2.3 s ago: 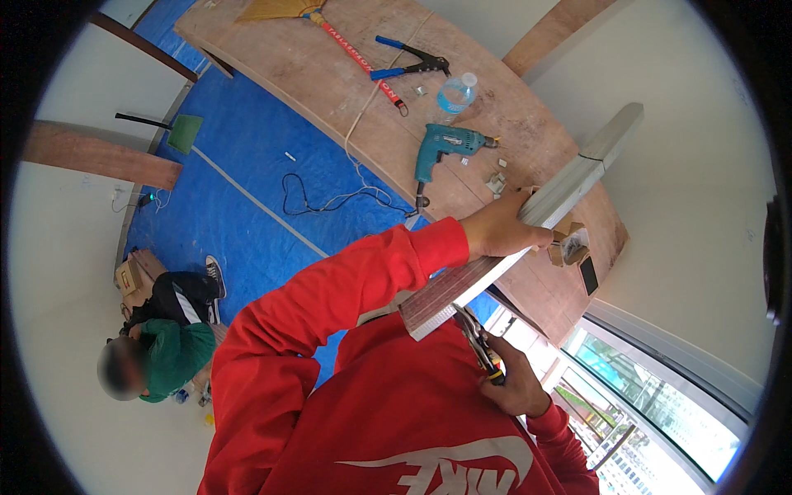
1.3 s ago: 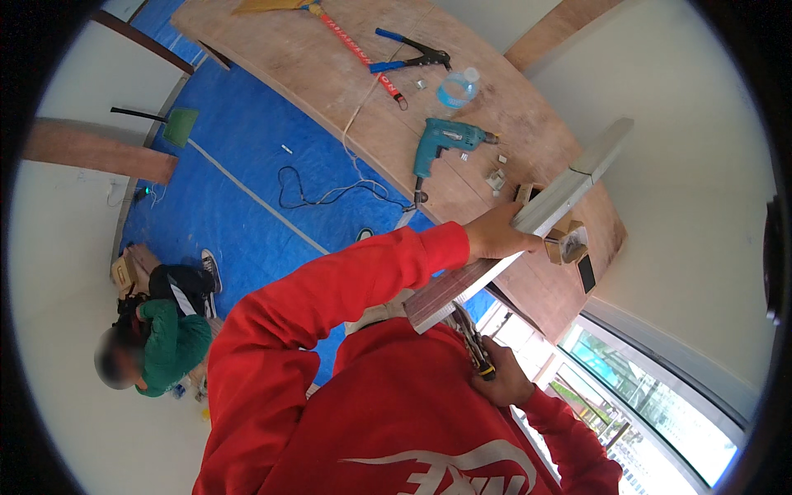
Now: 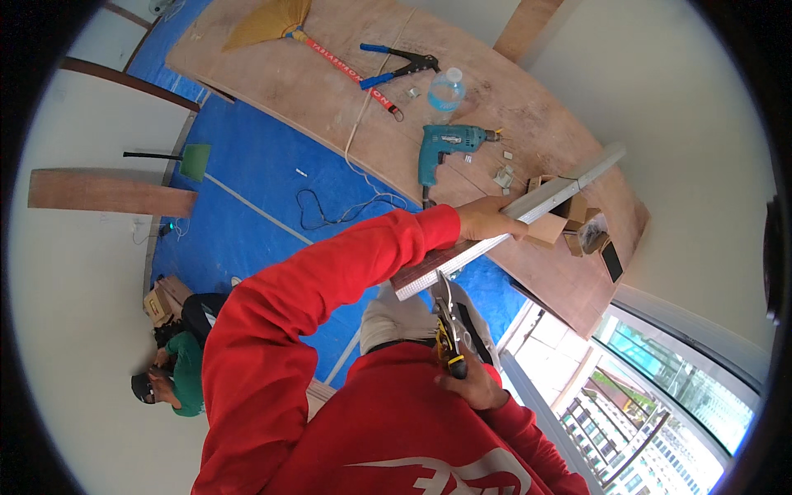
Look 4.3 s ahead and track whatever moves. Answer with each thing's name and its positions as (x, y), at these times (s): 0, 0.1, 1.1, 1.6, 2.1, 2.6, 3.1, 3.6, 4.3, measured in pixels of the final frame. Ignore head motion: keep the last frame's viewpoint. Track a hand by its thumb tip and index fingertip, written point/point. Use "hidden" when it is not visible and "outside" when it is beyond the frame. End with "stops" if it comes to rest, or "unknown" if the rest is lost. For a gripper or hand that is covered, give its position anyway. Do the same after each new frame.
long silver metal channel: (520, 213) (517, 215) (534, 223) (546, 223) (535, 216) (514, 228) (480, 193) (509, 176) (567, 69)
yellow and black tin snips: (448, 328) (446, 323) (458, 332) (468, 327) (464, 314) (451, 316) (457, 295) (493, 316) (513, 293)
left hand: (523, 235)/(517, 225) (523, 236)/(516, 226) (537, 251)/(537, 232) (553, 247)/(548, 233) (534, 241)/(531, 224) (500, 250)/(500, 237) (469, 221)/(467, 210) (494, 211)/(492, 196) (560, 109)/(574, 103)
right hand: (437, 382)/(438, 345) (441, 377)/(438, 346) (448, 378)/(455, 350) (456, 373)/(463, 343) (457, 358)/(457, 334) (449, 349)/(460, 331) (466, 319)/(478, 304) (496, 343)/(500, 312) (478, 324)/(491, 295)

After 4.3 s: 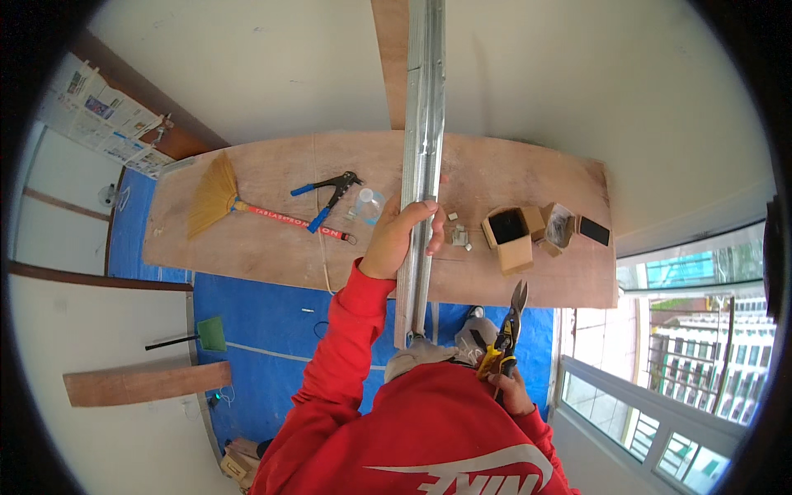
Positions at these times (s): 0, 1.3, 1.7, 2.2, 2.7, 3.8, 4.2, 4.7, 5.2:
long silver metal channel: (423, 161) (433, 297) (431, 322) (418, 304) (423, 306) stops
yellow and black tin snips: (506, 334) (548, 369) (539, 370) (495, 348) (488, 347) stops
left hand: (432, 208)/(447, 181) (425, 295)/(425, 276) (407, 316)/(416, 313) (423, 298)/(421, 301) (436, 294)/(416, 302) (459, 344)/(454, 344) (505, 386)/(482, 353) (502, 384)/(478, 349) (505, 377)/(487, 351)
right hand: (490, 374)/(491, 345) (530, 404)/(535, 367) (528, 403)/(529, 372) (489, 375)/(497, 351) (482, 367)/(493, 347) (480, 359)/(486, 345) (482, 360)/(489, 346) stops

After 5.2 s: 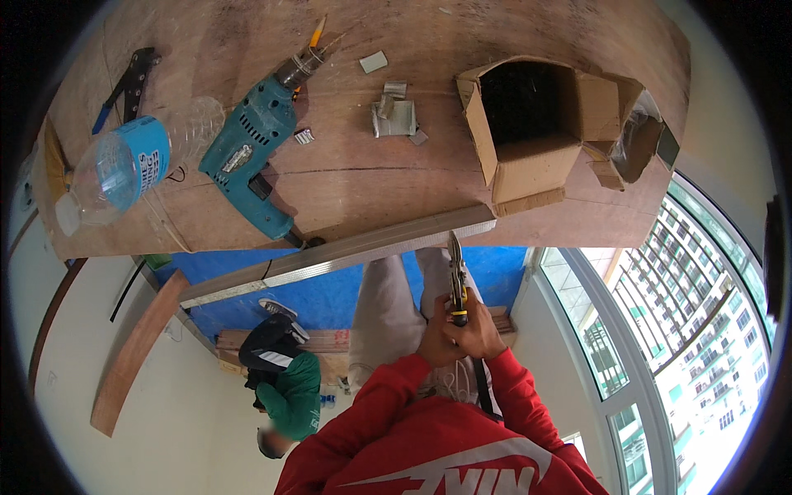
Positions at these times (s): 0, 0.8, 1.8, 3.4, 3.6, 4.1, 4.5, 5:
long silver metal channel: (346, 251) (346, 251) (314, 257) (331, 244) (330, 247) (337, 248) stops
yellow and black tin snips: (457, 282) (458, 281) (455, 274) (447, 268) (445, 266) stops
left hand: (476, 343)/(453, 293) (482, 336)/(463, 300) (404, 261)/(381, 226) (386, 243)/(376, 228) (386, 243)/(378, 222) (432, 298)/(440, 281) (424, 296)/(451, 280) (423, 298)/(452, 281)
right hand: (440, 323)/(454, 296) (442, 316)/(458, 298) (440, 315)/(451, 290) (439, 307)/(449, 285) (437, 302)/(450, 277) (432, 298)/(452, 273) (436, 298)/(452, 274) (433, 299)/(453, 285)

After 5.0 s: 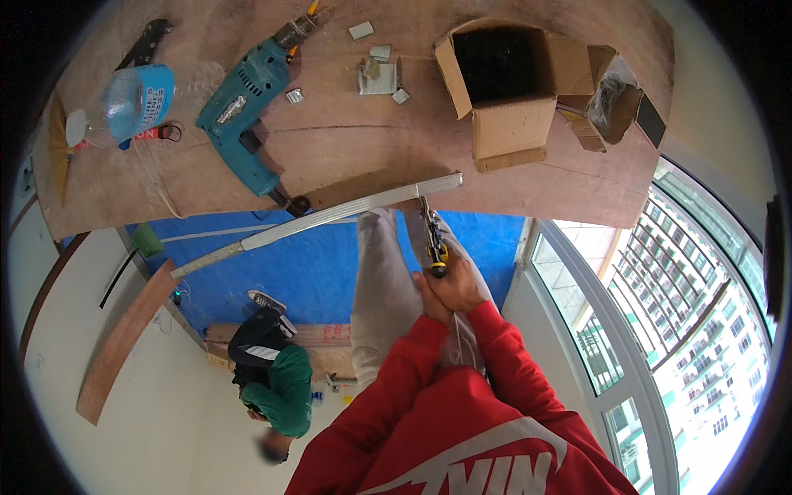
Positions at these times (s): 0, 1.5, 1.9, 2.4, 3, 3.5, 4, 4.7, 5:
long silver metal channel: (322, 218) (296, 280) (295, 348) (321, 420) (321, 429) (316, 429) (281, 439) (265, 467) outside
yellow and black tin snips: (433, 238) (426, 146) (387, 169) stops
left hand: (410, 278)/(440, 262) (297, 294)/(282, 267) (311, 377)/(308, 352) (363, 448)/(322, 413) (373, 456)/(326, 424) (390, 476)/(343, 441) (363, 482)/(295, 453) outside/(284, 490) outside
right hand: (418, 272)/(439, 261) (408, 195)/(454, 180) (476, 297)/(436, 247) (420, 437)/(416, 421) (428, 454)/(411, 443) (444, 455)/(407, 424) (413, 481)/(430, 452) outside/(443, 472) outside

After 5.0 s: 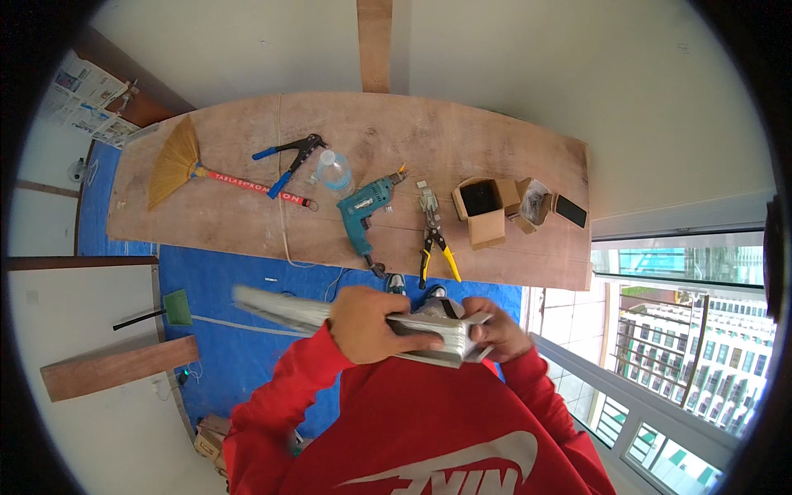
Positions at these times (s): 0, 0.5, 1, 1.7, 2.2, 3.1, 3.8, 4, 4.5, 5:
long silver metal channel: (377, 327) (358, 305) (357, 311) (384, 317) (391, 319) (340, 293) (307, 301) (302, 296) (336, 312) (358, 331)
small silver metal offcut: hidden hidden hidden hidden hidden hidden (437, 196) (432, 178) stops
left hand: (437, 348)/(391, 326) (427, 323)/(378, 304) (424, 325)/(377, 307) (440, 334)/(406, 312) (439, 342)/(408, 315) (426, 310)/(383, 289) (386, 272)/(346, 278) (377, 280)/(361, 274) (402, 313)/(400, 283) (399, 326)/(389, 305)
right hand: (471, 329)/(459, 317) (465, 311)/(474, 308) (464, 323)/(474, 310) (450, 333)/(433, 318) (443, 337)/(425, 324) (454, 311)/(454, 298) (445, 205)/(441, 209) (435, 235)/(414, 245) (431, 320)/(421, 286) (442, 256)/(472, 244)

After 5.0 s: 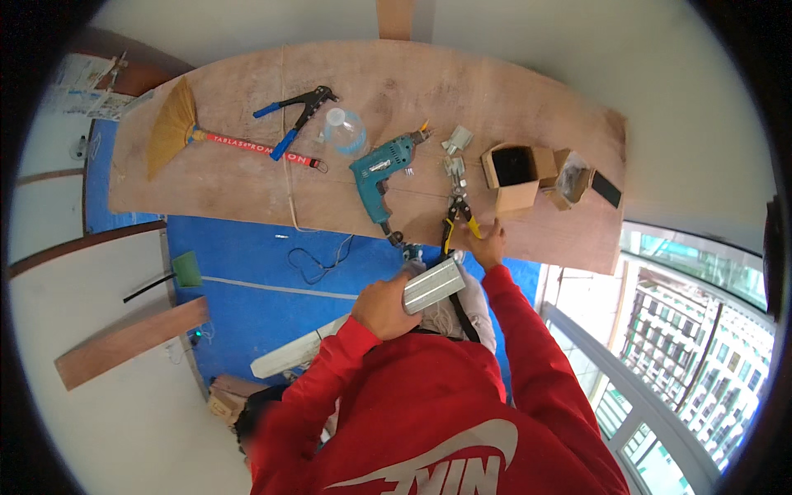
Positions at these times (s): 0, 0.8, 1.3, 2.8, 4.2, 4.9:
long silver metal channel: (371, 316) (406, 273) (435, 269) (516, 330) (463, 296) (475, 314)
yellow and black tin snips: (459, 210) (470, 242) (530, 292) (558, 321) (521, 315) (533, 334)
left hand: (416, 312)/(406, 287) (417, 294)/(402, 258) (452, 301)/(444, 263) (560, 354)/(515, 305) (506, 323)/(465, 291) (513, 350)/(481, 296)
right hand: (465, 225)/(498, 213) (471, 261)/(462, 251) (524, 341)/(507, 294) (548, 353)/(559, 300) (511, 355)/(514, 302) (522, 361)/(524, 323)

